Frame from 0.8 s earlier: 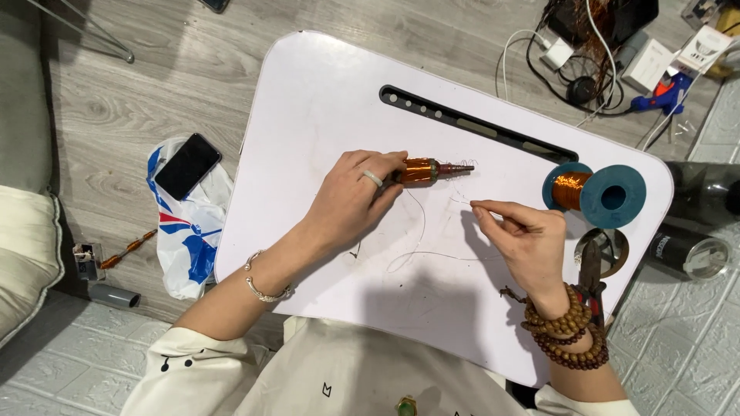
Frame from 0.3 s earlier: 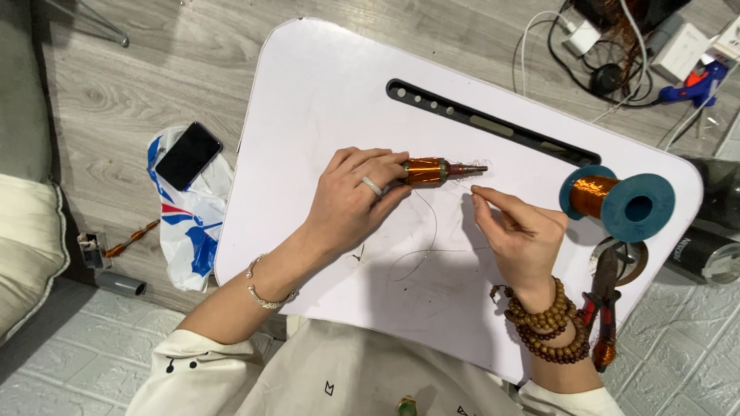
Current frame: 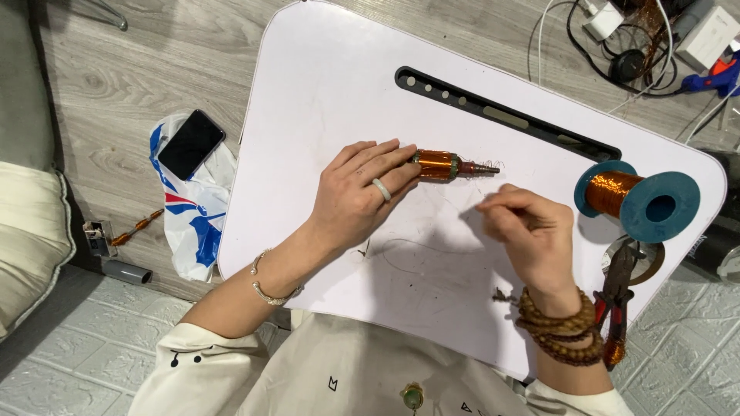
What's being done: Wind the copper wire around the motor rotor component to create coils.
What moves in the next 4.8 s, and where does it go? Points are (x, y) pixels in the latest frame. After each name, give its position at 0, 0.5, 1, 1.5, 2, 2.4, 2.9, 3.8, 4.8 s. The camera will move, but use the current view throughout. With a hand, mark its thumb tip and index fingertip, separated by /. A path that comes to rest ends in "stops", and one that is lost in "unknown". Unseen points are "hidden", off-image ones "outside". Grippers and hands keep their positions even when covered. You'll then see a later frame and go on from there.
thin copper wire strand: (425, 245) (426, 228) (506, 233) (482, 211) (483, 247) (527, 202) (518, 225) (470, 227) (459, 239)
left hand: (418, 176)/(420, 167) (417, 182)/(427, 172) (409, 173)/(431, 172) (422, 181)/(436, 174) (415, 179)/(430, 167) (415, 179)/(429, 169) (494, 243)/(532, 213) (427, 278)/(460, 280) (439, 193)/(444, 187)
right hand: (490, 204)/(481, 204) (510, 202)/(494, 204) (552, 199)/(540, 198) (542, 198)/(523, 206) (553, 197)/(536, 198) (626, 273)/(610, 272) (605, 317)/(576, 319) (488, 198)/(479, 195) (508, 220)/(499, 218)

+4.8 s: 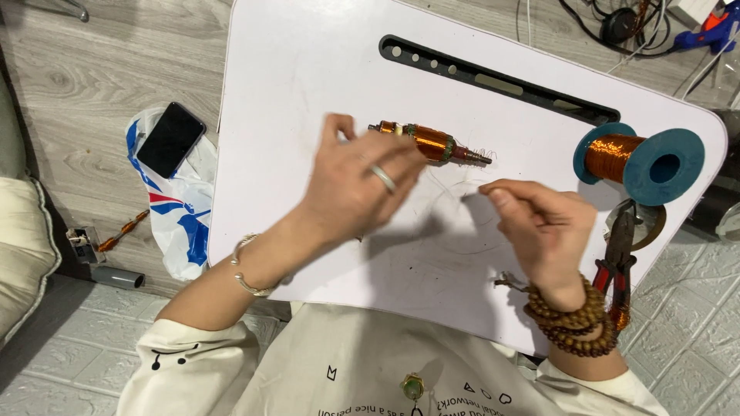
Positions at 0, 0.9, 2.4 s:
left hand: (420, 166)/(426, 160) (413, 164)/(419, 131) (416, 168)/(420, 138)
right hand: (495, 190)/(485, 189) (483, 169)/(479, 169) (473, 162)/(469, 164)

